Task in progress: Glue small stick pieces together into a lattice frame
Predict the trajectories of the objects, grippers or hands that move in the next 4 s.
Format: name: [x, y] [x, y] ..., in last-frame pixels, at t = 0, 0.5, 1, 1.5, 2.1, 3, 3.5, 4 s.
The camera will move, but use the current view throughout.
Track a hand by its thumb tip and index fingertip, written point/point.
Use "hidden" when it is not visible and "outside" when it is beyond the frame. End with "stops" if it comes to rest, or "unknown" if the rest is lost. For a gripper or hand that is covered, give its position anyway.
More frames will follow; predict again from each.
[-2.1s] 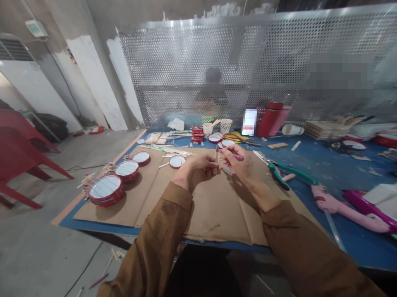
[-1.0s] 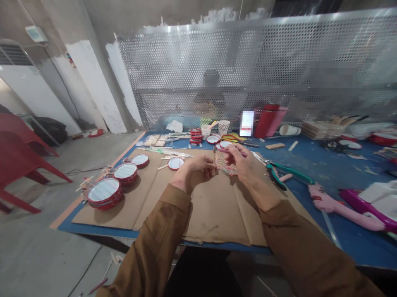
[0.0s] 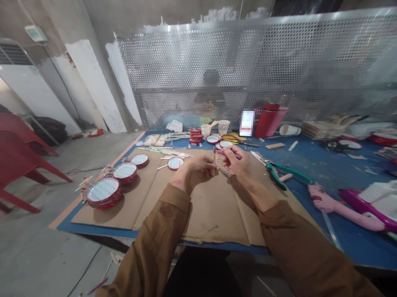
pink marker pen: [233, 153] [233, 154] [232, 154] [242, 152] [236, 152] [238, 154] [234, 155] [234, 155]
right hand: [223, 146]/[223, 153] [221, 147]/[222, 154] [220, 148]/[221, 155] [232, 142]/[230, 149] [226, 146]/[228, 153] [236, 141]/[224, 155] [229, 144]/[221, 156] [227, 145]/[220, 156]

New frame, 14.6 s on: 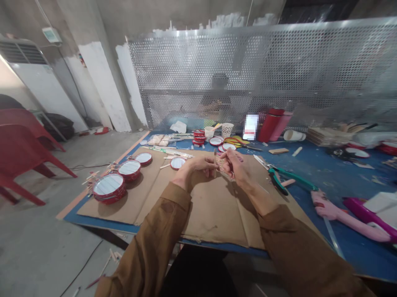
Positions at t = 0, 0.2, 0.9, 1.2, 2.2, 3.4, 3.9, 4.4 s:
pink marker pen: [236, 157] [236, 157] [234, 157] [241, 156] [237, 157] [237, 156] [253, 150] [250, 167]
right hand: [228, 147]/[223, 158] [228, 147]/[223, 158] [226, 148]/[222, 159] [234, 144]/[224, 155] [229, 145]/[221, 156] [228, 146]/[221, 157] [238, 145]/[236, 149] [257, 162]/[249, 158]

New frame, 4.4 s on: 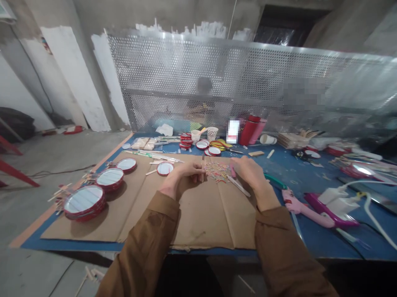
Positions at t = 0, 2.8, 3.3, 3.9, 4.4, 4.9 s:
pink marker pen: [233, 171] [243, 172] stops
light grey marker pen: [239, 186] [202, 184] [227, 161] [214, 166] stops
left hand: [210, 174]/[204, 178] [197, 179]/[196, 178] [210, 174]/[204, 179] stops
right hand: [240, 165]/[232, 162] [197, 179]/[192, 178] [213, 156]/[212, 158] [207, 162]/[208, 167] stops

